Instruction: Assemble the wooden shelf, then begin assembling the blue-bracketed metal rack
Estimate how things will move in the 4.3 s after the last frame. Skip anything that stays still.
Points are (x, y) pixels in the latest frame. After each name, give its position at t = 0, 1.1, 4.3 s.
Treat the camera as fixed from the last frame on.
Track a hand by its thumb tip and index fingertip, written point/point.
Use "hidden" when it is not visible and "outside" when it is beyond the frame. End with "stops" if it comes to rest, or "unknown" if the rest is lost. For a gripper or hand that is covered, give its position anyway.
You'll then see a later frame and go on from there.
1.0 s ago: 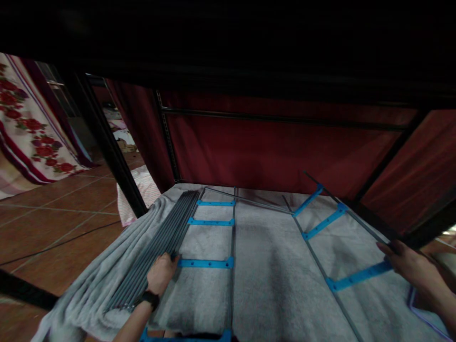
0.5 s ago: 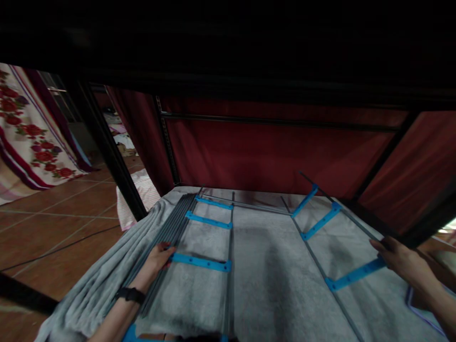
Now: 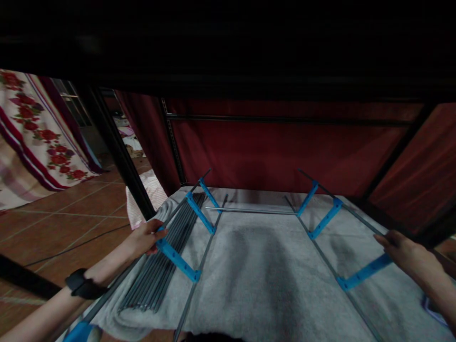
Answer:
gray metal rod: (252, 211) hidden (260, 217)
left hand: (171, 231)/(167, 229) (176, 241)/(170, 235) unknown

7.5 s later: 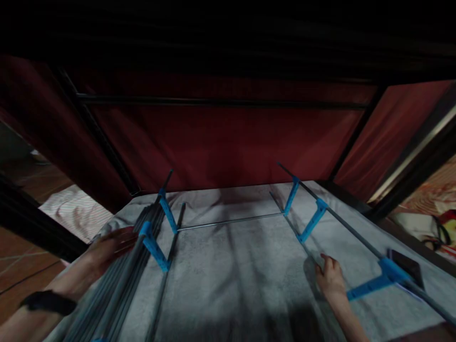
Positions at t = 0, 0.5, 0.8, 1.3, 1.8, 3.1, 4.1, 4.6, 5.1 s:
metal rack side frame with blue brackets: (155, 251) (155, 251) (155, 251) (156, 252) hidden (160, 243) (162, 243) stops
left hand: (129, 224)/(131, 225) (228, 224)/(228, 213) (226, 251)/(224, 244) (171, 284)/(166, 281) unknown
right hand: (315, 264)/(317, 255) (305, 258)/(307, 254) (312, 258)/(309, 254) (312, 258)/(308, 253) (310, 259)/(304, 254) (305, 256)/(302, 244) (304, 258)/(302, 245) (302, 256)/(303, 246) (298, 257)/(300, 244)

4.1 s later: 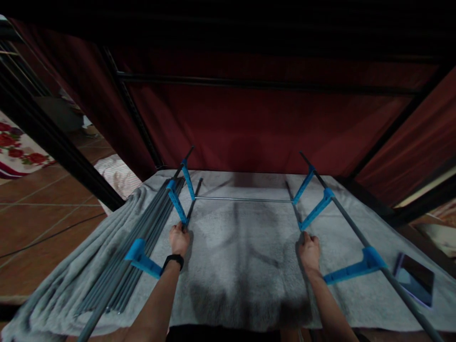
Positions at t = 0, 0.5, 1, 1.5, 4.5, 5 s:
gray metal rod: hidden hidden hidden hidden (239, 165) (231, 221)
left hand: (184, 230)/(185, 226) (186, 228)/(185, 226) (189, 230)/(177, 224) (229, 180)/(225, 167) (234, 175)/(230, 174) (224, 234)/(224, 234)
right hand: (303, 243)/(303, 233) (301, 241)/(304, 233) (297, 241)/(301, 231) (281, 250)/(279, 239) (290, 245)/(287, 232) (287, 263)/(283, 254)

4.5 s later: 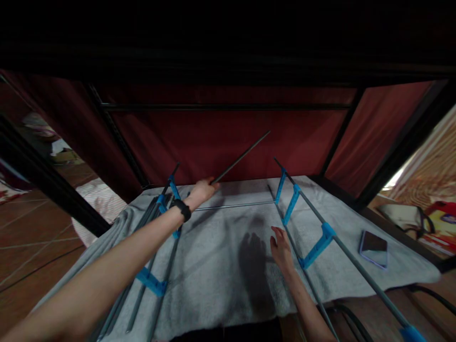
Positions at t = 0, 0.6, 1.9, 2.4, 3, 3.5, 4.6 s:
metal rack side frame with blue brackets: (167, 215) (167, 215) (167, 216) (156, 227) (134, 257) stops
metal rack side frame with blue brackets: (291, 207) (291, 207) (292, 205) (293, 211) (303, 233) stops
gray metal rod: (231, 206) (231, 206) (231, 205) (227, 212) (225, 228) stops
gray metal rod: (222, 175) (222, 228) (181, 207) (166, 216) (155, 234) (177, 250) (207, 204)
left hand: (218, 184)/(215, 184) (216, 241)/(217, 241) (179, 224)/(169, 223) (166, 235)/(159, 238) (150, 261)/(143, 264) (175, 259)/(170, 260) (222, 203)/(221, 204)
right hand: (274, 239)/(271, 228) (274, 256)/(271, 250) (285, 214)/(286, 215) (287, 220)/(287, 221) (293, 243)/(293, 242) (288, 248)/(301, 241) (272, 220)/(273, 215)

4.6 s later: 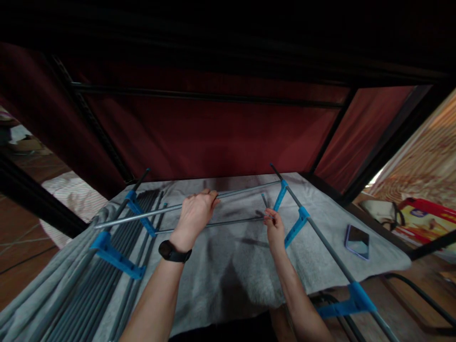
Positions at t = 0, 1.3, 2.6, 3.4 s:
right hand: (267, 217)/(267, 211) (280, 193)/(278, 190) stops

